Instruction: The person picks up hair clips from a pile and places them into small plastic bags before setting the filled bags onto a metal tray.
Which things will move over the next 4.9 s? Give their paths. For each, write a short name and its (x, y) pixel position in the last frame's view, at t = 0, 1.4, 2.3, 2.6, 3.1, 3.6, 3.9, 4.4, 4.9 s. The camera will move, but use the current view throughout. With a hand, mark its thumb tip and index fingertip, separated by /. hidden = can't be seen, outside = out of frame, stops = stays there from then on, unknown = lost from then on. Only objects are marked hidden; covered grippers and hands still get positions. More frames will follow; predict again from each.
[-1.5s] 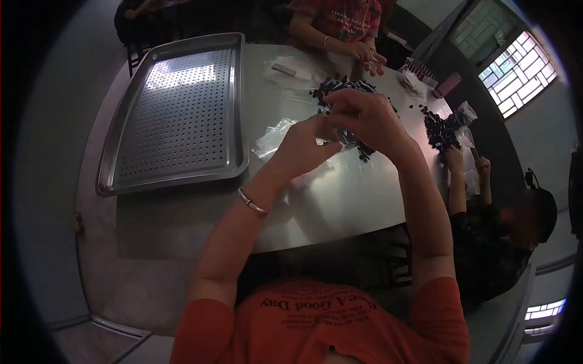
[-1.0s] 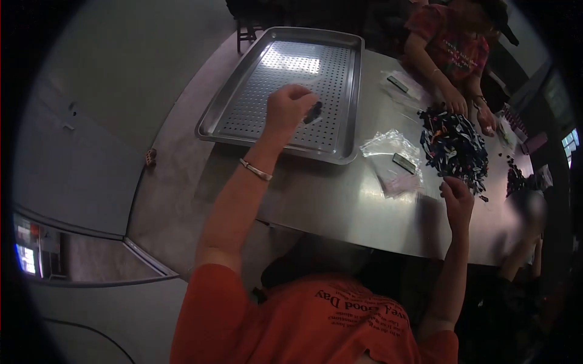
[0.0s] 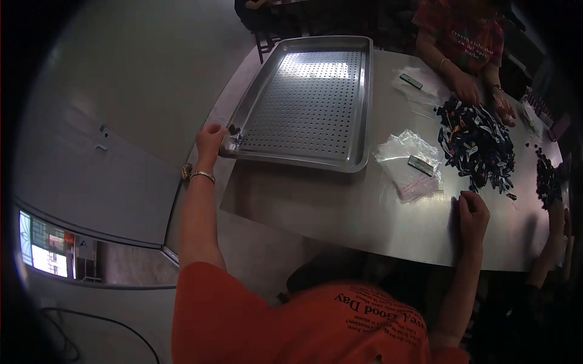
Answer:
small clear plastic bag: hidden (407, 171) (430, 156) (440, 148) (439, 151) (446, 151) (453, 154) (444, 147) (443, 150)
flat rectangular metal weight: (420, 165) (431, 153) (431, 172) stops
left hand: (226, 129)/(219, 127) (405, 174)/(401, 171) (427, 158)/(426, 152) (433, 156)/(428, 131) (450, 158)/(440, 137) (444, 153)/(442, 153) (455, 164)/(457, 161) (434, 132)/(442, 133) (436, 142)/(448, 144)
right hand: (463, 198)/(464, 193) (437, 165)/(441, 161) (438, 160)/(430, 161) (449, 157)/(446, 154) (440, 161)/(444, 165) (447, 160)/(451, 156) (452, 161)/(460, 150) (453, 153)/(456, 144) (447, 160)/(456, 153)

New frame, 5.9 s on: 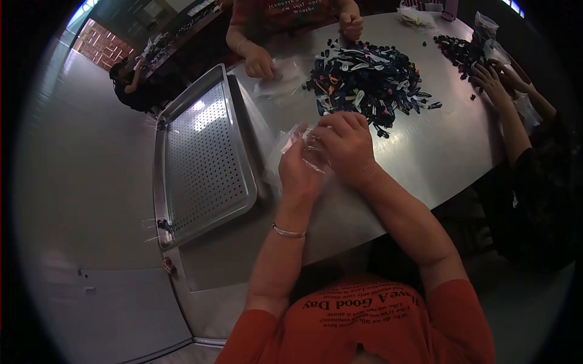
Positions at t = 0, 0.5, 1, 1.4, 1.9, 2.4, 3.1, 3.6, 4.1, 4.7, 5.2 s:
small clear plastic bag: (306, 150) (310, 151) (311, 150) (301, 149) (302, 152) (316, 152) (311, 152) (317, 152) (313, 150) (314, 148) (318, 148)
dark hair clip: hidden hidden hidden (382, 128) (375, 133) (314, 155) (311, 149) (315, 148) hidden hidden hidden
dark hair clip: hidden hidden hidden hidden hidden hidden (360, 126) (326, 167) (307, 156) hidden hidden
white hair clip: hidden hidden hidden hidden hidden hidden hidden hidden hidden (356, 102) (330, 170)
left hand: (297, 137)/(307, 123) (287, 132)/(303, 123) (284, 132)/(303, 127) (278, 135)/(295, 131) (278, 135)/(295, 133) (290, 138)/(314, 135) (281, 138)/(302, 133) (283, 139)/(308, 133) (285, 141)/(309, 132) (284, 140)/(306, 131) (289, 141)/(308, 133)
right hand: (320, 142)/(322, 136) (313, 147)/(321, 143) (316, 151)/(317, 134) (386, 130)/(388, 123) (387, 140)/(386, 135) (331, 161)/(328, 160) (360, 129)/(366, 124) (342, 169)/(338, 164) (326, 156)/(321, 152) (359, 104)/(363, 102) (346, 172)/(345, 170)

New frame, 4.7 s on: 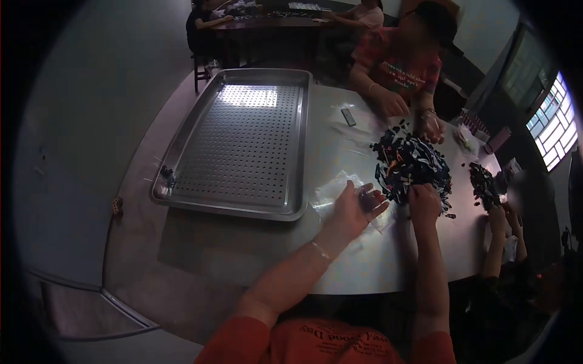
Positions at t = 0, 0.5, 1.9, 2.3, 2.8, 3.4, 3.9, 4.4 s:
small clear plastic bag: (369, 202) (372, 204) (366, 202) (366, 202) (367, 203) (349, 189) (361, 196) (361, 195)
white hair clip: (411, 186) (385, 228) (365, 199) (365, 200) (366, 200) hidden hidden hidden
small black hair clip: hidden hidden (409, 217) (410, 216) (391, 221) hidden hidden hidden
left hand: (348, 181)/(372, 186) (351, 184)/(373, 188) (348, 182)/(371, 189) (348, 182)/(370, 188) (343, 184)/(370, 188) (328, 177)/(354, 173) (339, 182)/(364, 183) (340, 183)/(364, 183)
right hand: (412, 189)/(415, 189) (396, 235)/(399, 234) (416, 212)/(420, 206) (417, 217)/(420, 211) (394, 228)/(395, 217) (427, 212)/(430, 208) (411, 213)/(413, 208) (403, 207)/(408, 199)

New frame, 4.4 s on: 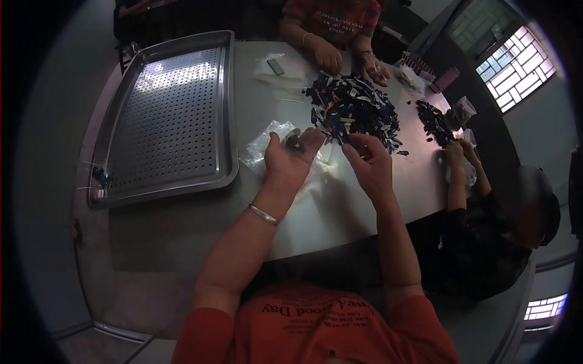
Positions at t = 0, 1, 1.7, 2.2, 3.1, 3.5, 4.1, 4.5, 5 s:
small clear plastic bag: (298, 143) (302, 146) (301, 142) (300, 142) (332, 128) (324, 134) (141, 131) (110, 158) (109, 156)
dark hair clip: hidden (367, 149) (336, 148) hidden hidden hidden hidden hidden hidden
left hand: (272, 134)/(299, 130) (276, 130)/(300, 131) (276, 136)/(299, 131) (276, 134)/(301, 128) (285, 111)/(288, 105) (317, 139)/(311, 134) (136, 115)/(131, 119) (93, 141)/(90, 143) (127, 127)/(117, 114)
right hand: (347, 148)/(352, 138) (365, 153)/(368, 150) (321, 145)/(321, 135) (315, 145)/(316, 134) (357, 125)/(363, 90) (337, 131)/(337, 99) (350, 162)/(349, 153) stops

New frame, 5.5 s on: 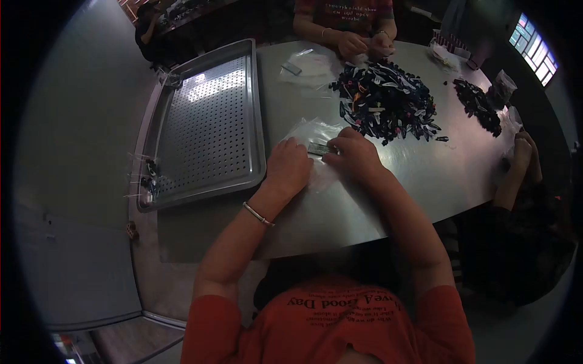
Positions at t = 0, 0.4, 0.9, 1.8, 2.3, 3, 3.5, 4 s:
small clear plastic bag: hidden (314, 156) (316, 149) (330, 140) (343, 150) stops
flat rectangular metal weight: (320, 149) (326, 136) (340, 122) hidden hidden hidden hidden hidden
left hand: (308, 158)/(302, 155) (303, 152)/(302, 152) (312, 155)/(305, 152) (330, 129)/(322, 127) (325, 131)/(329, 129) (332, 140)/(336, 143) (332, 140)/(335, 148) (338, 149)/(337, 155)
right hand: (331, 157)/(334, 144) (335, 148)/(337, 140) (346, 131)/(348, 129) (336, 141)/(330, 141) (349, 126)/(344, 131) (346, 130)/(346, 136) (344, 138)/(352, 107) (345, 136)/(342, 121)

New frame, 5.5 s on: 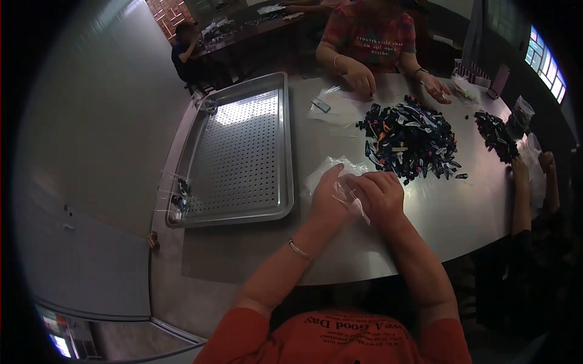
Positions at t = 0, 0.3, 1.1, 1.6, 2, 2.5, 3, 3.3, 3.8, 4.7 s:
small clear plastic bag: (351, 196) (352, 199) (350, 197) (352, 198) (351, 189) (336, 188) stops
dark hair clip: hidden hidden hidden hidden hidden hidden (406, 174) (397, 171) (393, 173) (331, 183)
left hand: (345, 181)/(346, 167) (341, 175)/(347, 165) (342, 173)/(351, 167) (338, 170)/(351, 164) (334, 168)/(350, 167) (318, 166)/(335, 167) (315, 166)/(333, 166) (315, 165)/(333, 166) (313, 166)/(332, 167) (308, 172)/(330, 167)
right hand: (356, 186)/(356, 178) (356, 185)/(357, 177) (350, 190)/(362, 189) (353, 189)/(363, 188) (347, 193)/(363, 192) (395, 165)/(398, 164) (403, 177)/(408, 170) (394, 177)/(399, 173) (395, 177)/(395, 175) (391, 174)/(393, 170)

